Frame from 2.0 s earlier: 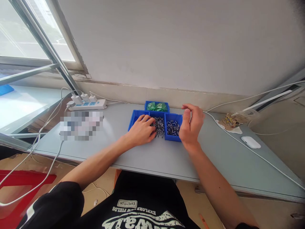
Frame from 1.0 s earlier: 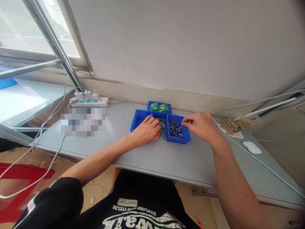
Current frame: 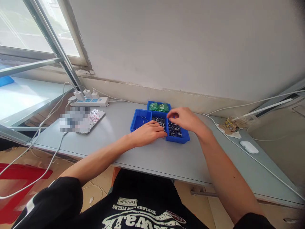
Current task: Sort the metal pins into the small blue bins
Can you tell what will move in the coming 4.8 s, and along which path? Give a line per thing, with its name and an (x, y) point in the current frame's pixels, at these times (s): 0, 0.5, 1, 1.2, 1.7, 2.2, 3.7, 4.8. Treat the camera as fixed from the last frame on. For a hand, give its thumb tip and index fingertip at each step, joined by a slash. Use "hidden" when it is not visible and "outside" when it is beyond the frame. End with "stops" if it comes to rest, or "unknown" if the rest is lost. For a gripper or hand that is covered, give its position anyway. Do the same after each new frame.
thin metal pin: (166, 117) (155, 107) (159, 120) stops
left hand: (161, 135)/(165, 137) (156, 132)/(167, 135) (158, 120)/(159, 121) (159, 121)/(159, 122) (158, 119)/(157, 121) (160, 122)/(161, 121) (157, 118)/(157, 121) (158, 119)/(157, 122)
right hand: (171, 119)/(167, 120) (157, 108)/(155, 111) (160, 124)/(158, 125) (160, 123)/(159, 124) (161, 121)/(161, 124) (160, 123)/(158, 122) (163, 120)/(161, 119) (162, 120)/(161, 121)

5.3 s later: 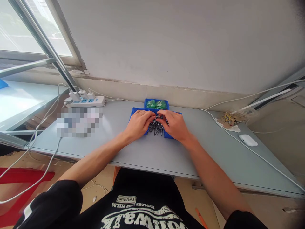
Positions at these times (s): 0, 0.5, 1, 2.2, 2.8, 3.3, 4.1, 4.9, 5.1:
thin metal pin: (156, 116) (156, 115) (155, 115) hidden (156, 115) (155, 115) (155, 114) (166, 111) (181, 102)
right hand: (158, 118)/(157, 116) (157, 119)/(157, 118) (156, 120)/(155, 117) (156, 131)/(154, 135) (157, 119)/(155, 122) (157, 117)/(154, 117) (156, 118)/(153, 114) (173, 108)/(170, 113) (190, 103)/(184, 102)

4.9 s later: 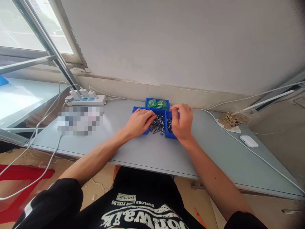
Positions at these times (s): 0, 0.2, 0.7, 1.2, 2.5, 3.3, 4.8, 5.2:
thin metal pin: (167, 110) (182, 102) (157, 117) hidden (157, 116) stops
right hand: (174, 107)/(171, 113) (192, 103)/(186, 102) (155, 124)/(155, 127) (159, 129)/(156, 132) (158, 115)/(158, 120) (159, 116)/(157, 118) stops

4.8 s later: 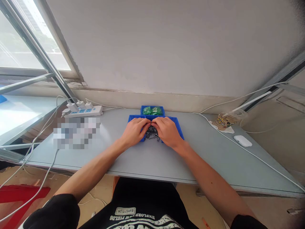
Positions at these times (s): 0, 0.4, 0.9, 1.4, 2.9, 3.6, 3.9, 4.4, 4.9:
thin metal pin: (151, 123) (151, 122) (151, 122) (150, 122) (166, 112) (151, 122) stops
left hand: (150, 124)/(150, 126) (149, 124)/(150, 125) (149, 124)/(150, 126) (149, 123)/(149, 125) (151, 137)/(150, 137) (148, 125)/(149, 126) stops
right hand: (152, 123)/(152, 126) (153, 123)/(151, 125) (153, 123)/(152, 125) (152, 123)/(151, 123) (169, 113)/(166, 114) (153, 123)/(152, 125) (154, 122)/(152, 125) (153, 122)/(153, 126) (152, 123)/(151, 124)

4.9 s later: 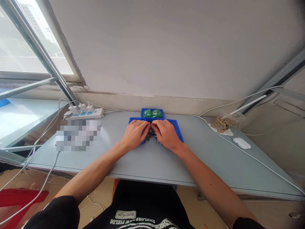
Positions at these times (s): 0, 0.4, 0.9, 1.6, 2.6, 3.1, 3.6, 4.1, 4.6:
thin metal pin: (151, 125) (152, 125) (152, 125) (151, 125) (152, 125) (152, 125) (153, 124) (169, 114) (165, 115)
left hand: (149, 126)/(150, 128) (151, 128)/(152, 129) (150, 127)/(152, 128) (149, 126)/(150, 127) (150, 126)/(151, 128) (149, 126)/(151, 127) (150, 126)/(151, 127) (153, 130)/(154, 131) (150, 141)/(156, 143)
right hand: (153, 126)/(151, 127) (153, 125)/(153, 130) (154, 125)/(152, 127) (154, 126)/(152, 126) (153, 125)/(155, 130) (153, 125)/(153, 129) (155, 124)/(154, 126) (175, 112)/(173, 116) (169, 114)/(167, 120)

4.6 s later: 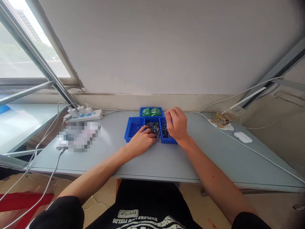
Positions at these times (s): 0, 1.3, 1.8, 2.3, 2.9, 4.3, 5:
thin metal pin: (163, 113) (154, 121) (151, 123) stops
left hand: (150, 140)/(156, 142) (150, 141)/(153, 141) (150, 128)/(151, 128) (148, 124)/(148, 125) stops
right hand: (167, 112)/(165, 118) (157, 120)/(156, 124) (155, 124)/(150, 124) (153, 124)/(150, 126) stops

